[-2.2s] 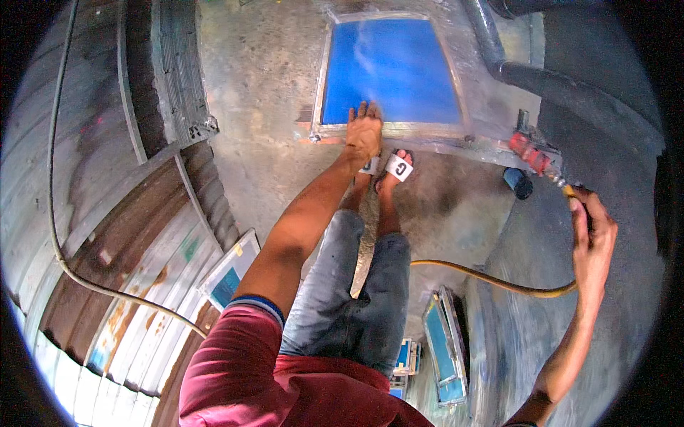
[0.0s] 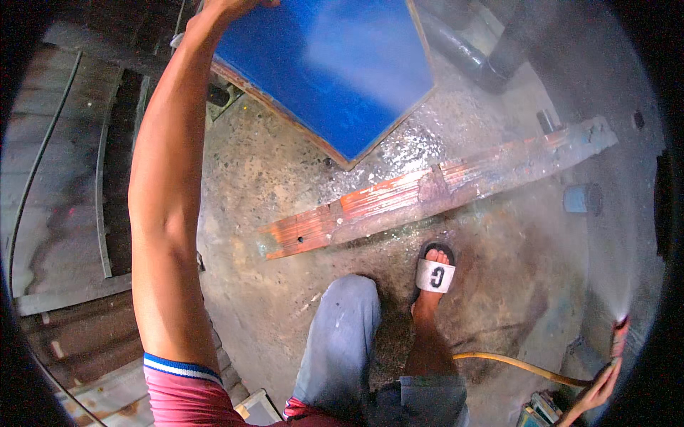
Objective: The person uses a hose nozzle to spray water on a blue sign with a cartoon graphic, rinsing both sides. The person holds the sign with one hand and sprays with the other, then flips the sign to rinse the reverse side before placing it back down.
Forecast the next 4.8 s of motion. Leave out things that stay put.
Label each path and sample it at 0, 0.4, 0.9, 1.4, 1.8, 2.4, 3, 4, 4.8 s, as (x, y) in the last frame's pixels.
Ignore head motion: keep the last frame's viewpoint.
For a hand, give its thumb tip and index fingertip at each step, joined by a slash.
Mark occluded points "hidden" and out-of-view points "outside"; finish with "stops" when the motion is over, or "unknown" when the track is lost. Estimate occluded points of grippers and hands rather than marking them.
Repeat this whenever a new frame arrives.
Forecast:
blue framed screen sign with cartoon graphic: (331, 53) (332, 52) (319, 57) (323, 58) (329, 58) (324, 58) (324, 75) (320, 81) (324, 76)
red spray nozzle on yellow hose: hidden (589, 315) (592, 270) (602, 265) (605, 227) (555, 254) (574, 228) (509, 221) (592, 222)
left hand: outside outside (245, 1)/outside outside outside (257, 9)/outside (257, 9)/outside (253, 6)/outside outside

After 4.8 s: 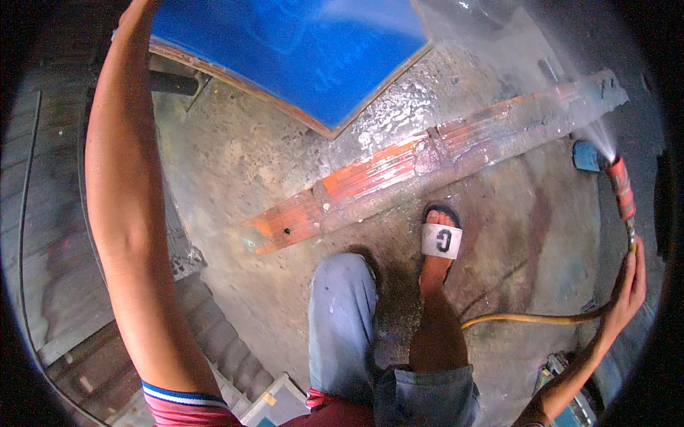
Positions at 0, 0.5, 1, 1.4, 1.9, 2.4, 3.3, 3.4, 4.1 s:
blue framed screen sign with cartoon graphic: (305, 34) (297, 26) (293, 27) (288, 26) (293, 20) (288, 23) (291, 11) (288, 11) (295, 20)
red spray nozzle on yellow hose: (622, 189) (598, 203) (586, 203) (598, 199) (592, 205) (586, 203) (645, 245) (644, 252) (627, 254)
right hand: (634, 259)/(639, 239) (618, 268)/(622, 246) (611, 269)/(615, 245) (616, 270)/(620, 247) (611, 284)/(619, 258) (610, 280)/(613, 256) (637, 303)/(644, 290) (635, 309)/(643, 294) (623, 315)/(632, 296)

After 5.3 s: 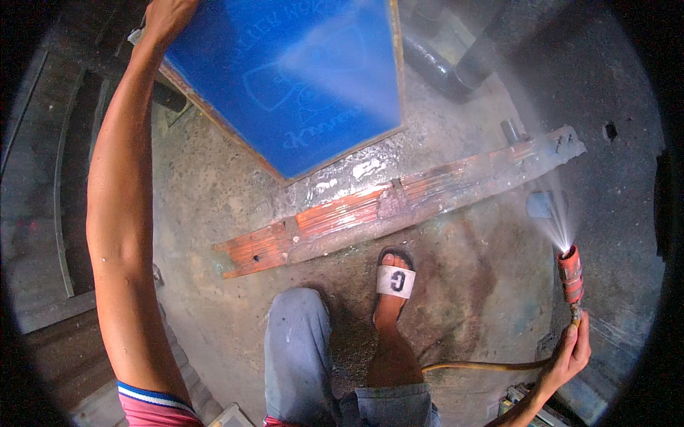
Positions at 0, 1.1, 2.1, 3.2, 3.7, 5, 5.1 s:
blue framed screen sign with cartoon graphic: (297, 66) (298, 64) (298, 75) (296, 77) (300, 91) (303, 89) (298, 86)
red spray nozzle on yellow hose: (571, 275) (545, 260) (490, 272) (475, 258) (517, 239) (519, 216) (512, 218)
right hand: (575, 328)/(581, 311) (558, 313)/(563, 302) (520, 321)/(525, 306) (512, 310)/(516, 293) (547, 296)/(554, 277) (553, 262)/(558, 251) (553, 265)/(556, 253)

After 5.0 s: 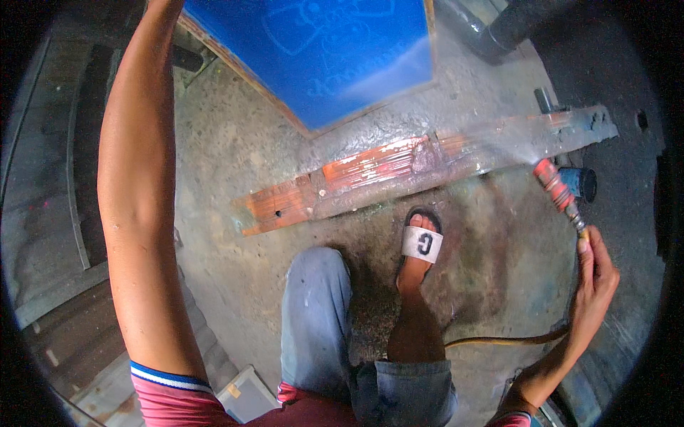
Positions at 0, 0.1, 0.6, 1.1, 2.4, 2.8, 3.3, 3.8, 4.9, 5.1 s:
blue framed screen sign with cartoon graphic: (326, 36) (320, 33) (313, 16) (317, 6) (291, 106) (285, 109) (278, 116) (280, 113) (259, 18) (258, 8)
red spray nozzle on yellow hose: (555, 186) (548, 187) (525, 208) (533, 207) (579, 74) (417, 83) (524, 53) (463, 42) hidden hidden
left hand: outside outside outside outside (298, 174)/(292, 169) (296, 175)/(292, 169) (289, 177)/(286, 173) (285, 176)/(284, 168) (229, 32)/(209, 17) outside
right hand: (586, 241)/(590, 230) (586, 245)/(588, 233) (575, 275)/(582, 247) (577, 269)/(584, 250) (645, 124)/(643, 106) (519, 93)/(523, 72) (595, 71)/(595, 58) (532, 39)/(538, 32) unknown

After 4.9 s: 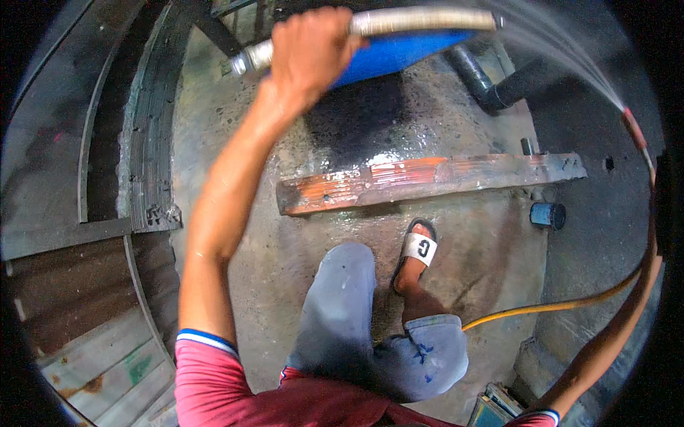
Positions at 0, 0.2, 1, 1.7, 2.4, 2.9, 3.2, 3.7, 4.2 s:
blue framed screen sign with cartoon graphic: (385, 45) (384, 37) (396, 42) (411, 54) (408, 52) (405, 56) stops
red spray nozzle on yellow hose: (635, 130) (623, 155) (544, 252) (540, 259) (523, 273) (536, 266) (527, 261) (525, 246) (505, 210)
left hand: (360, 44)/(348, 26) outside outside outside outside stops

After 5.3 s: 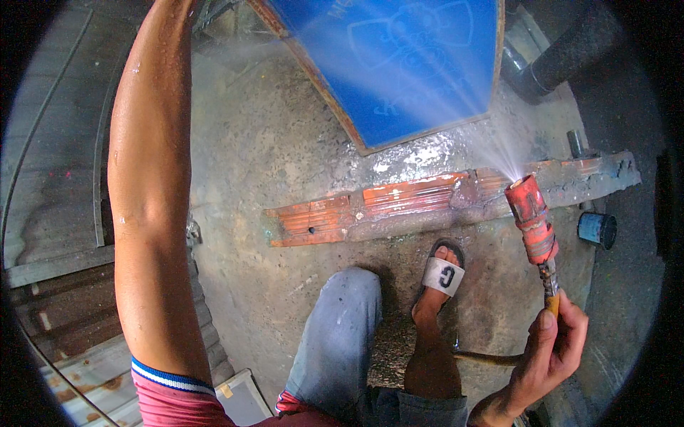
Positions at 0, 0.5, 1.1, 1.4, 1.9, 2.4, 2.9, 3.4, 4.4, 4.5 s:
red spray nozzle on yellow hose: (531, 220) (529, 218) (524, 218) (521, 219) (512, 215) (509, 218) (507, 216) (512, 230) (501, 233) (502, 230)
right hand: (550, 314)/(558, 298) (549, 310)/(557, 296) (547, 307)/(553, 294) (543, 310)/(550, 297) (539, 309)/(545, 295) (536, 310)/(543, 297) (533, 309)/(539, 297) (535, 317)/(540, 305) (523, 320)/(531, 307) (524, 319)/(531, 307)

